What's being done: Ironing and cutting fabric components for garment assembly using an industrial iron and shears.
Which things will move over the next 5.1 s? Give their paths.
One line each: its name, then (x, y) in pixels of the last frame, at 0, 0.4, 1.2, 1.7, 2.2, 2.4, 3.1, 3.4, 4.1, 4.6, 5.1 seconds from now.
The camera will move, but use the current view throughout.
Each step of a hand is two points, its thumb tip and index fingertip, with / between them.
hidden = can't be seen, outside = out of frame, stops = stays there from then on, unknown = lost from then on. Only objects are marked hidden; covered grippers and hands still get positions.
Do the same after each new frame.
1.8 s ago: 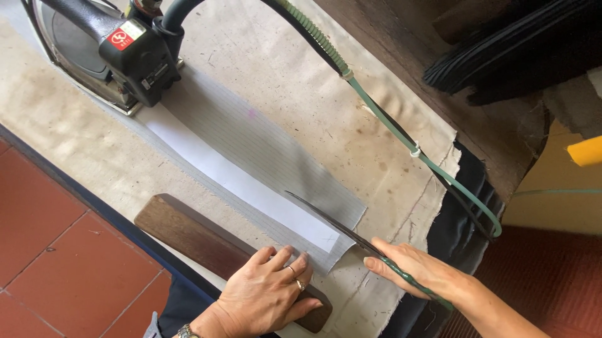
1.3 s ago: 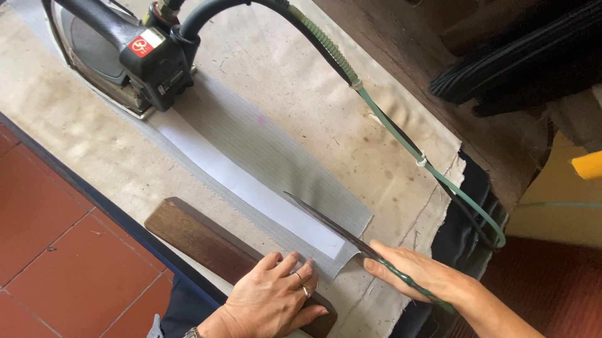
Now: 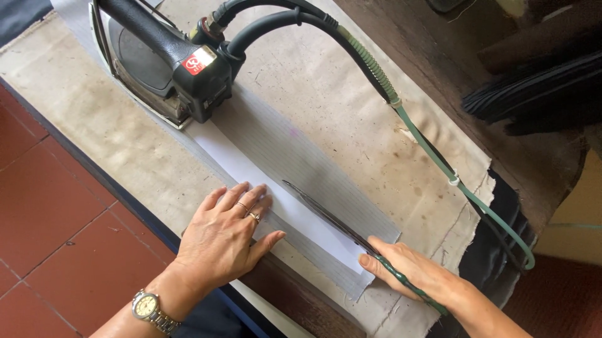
green-handled tailor shears: (365, 246) (369, 249) (347, 237) (343, 234) (352, 236) (363, 247) (357, 240) (333, 225) (316, 212) (308, 205) (305, 203)
left hand: (283, 235)/(268, 200) (290, 242)/(277, 209) (289, 239)/(270, 212) (291, 238)/(269, 215) (290, 242)/(269, 218) (320, 269)/(305, 243) (335, 272)/(328, 287) (336, 274)/(328, 289) (335, 274)/(334, 288) (331, 275)/(329, 289) (334, 278)/(336, 289)
right hand: (359, 258)/(388, 263) (370, 263)/(371, 248) (340, 254)/(360, 262) (336, 246)/(354, 259) (362, 269)/(355, 232) (374, 260)/(360, 245) (366, 250)/(369, 249) (332, 235)/(345, 220) (307, 220)/(312, 227) (300, 212)/(311, 231) (294, 206)/(306, 226)

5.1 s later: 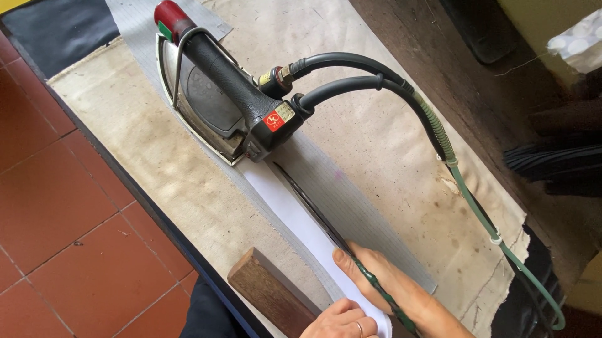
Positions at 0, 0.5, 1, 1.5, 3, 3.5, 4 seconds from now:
green-handled tailor shears: (344, 247) (417, 308) outside outside outside outside outside
gray striped fabric with white interfacing: (293, 211) (294, 211) (300, 201) (298, 206) (305, 218) stops
long wooden clapper block: (285, 308) (285, 308) (285, 308) (285, 308) (257, 268) (268, 267) (268, 267)
left hand: (373, 333)/outside outside (378, 228)/(399, 230) (394, 232)/(415, 227) (258, 301)/(303, 287) (272, 336)/(313, 303) outside
right hand: (336, 251)/(342, 270) (421, 327)/(407, 303) outside outside outside outside outside

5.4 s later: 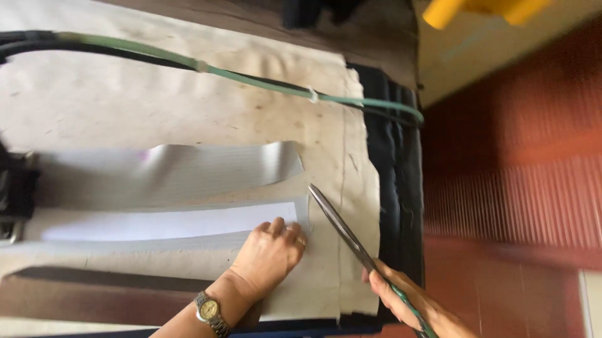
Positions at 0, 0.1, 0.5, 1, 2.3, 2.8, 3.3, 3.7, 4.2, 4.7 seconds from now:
green-handled tailor shears: (371, 265) (362, 274) (331, 291) (326, 281) (371, 266) (372, 252) (373, 240) (392, 225) (406, 220) (410, 219)
gray striped fabric with white interfacing: (155, 220) (156, 219) (153, 214) (151, 212) (166, 212) stops
left hand: (288, 244)/(291, 247) (283, 239)/(288, 242) (287, 237)/(285, 243) (287, 241)/(291, 243) (329, 204)/(319, 186) (261, 144)/(290, 157) (25, 6)/outside (287, 221)/(289, 186) (304, 247)/(299, 247) (359, 266)/(351, 277)
right hand: (371, 274)/(363, 284) (360, 281)/(356, 297) (331, 333)/(328, 302) (325, 297)/(325, 293) (381, 288)/(363, 294) unknown

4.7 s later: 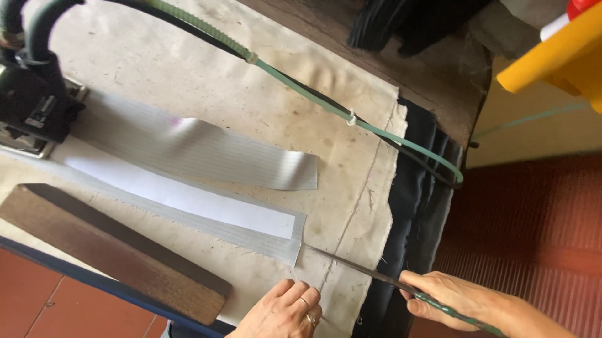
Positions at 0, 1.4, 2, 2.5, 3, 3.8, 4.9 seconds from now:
green-handled tailor shears: (395, 283) (374, 270) (373, 271) (358, 265) (344, 262) (333, 257) (303, 250)
left hand: (318, 311)/(307, 318) (283, 293)/(297, 273) (282, 294)/(298, 273) (284, 296)/(297, 274) (289, 295)/(300, 274) stops
right hand: (403, 305)/(418, 302) (377, 292)/(400, 283) (388, 293)/(377, 270) (364, 286)/(388, 279) (348, 283)/(372, 276) (337, 275)/(343, 261) (309, 274)/(322, 264)

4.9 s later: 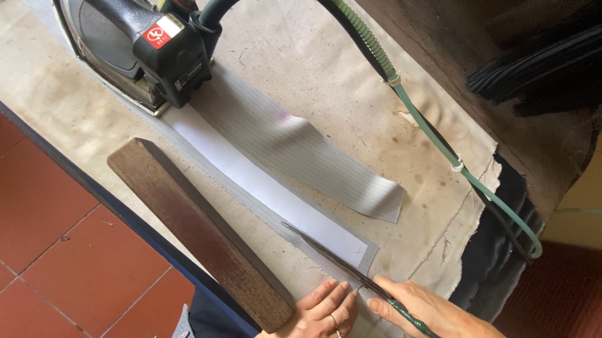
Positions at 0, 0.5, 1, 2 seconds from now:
green-handled tailor shears: (365, 280) (351, 274) (345, 271) (322, 259)
left hand: (346, 326)/(358, 306) (354, 307)/(356, 299) (353, 307)/(355, 299) unknown
right hand: (369, 308)/(381, 300) (350, 292)/(345, 292) (340, 289)/(363, 305) (319, 274)/(331, 287)

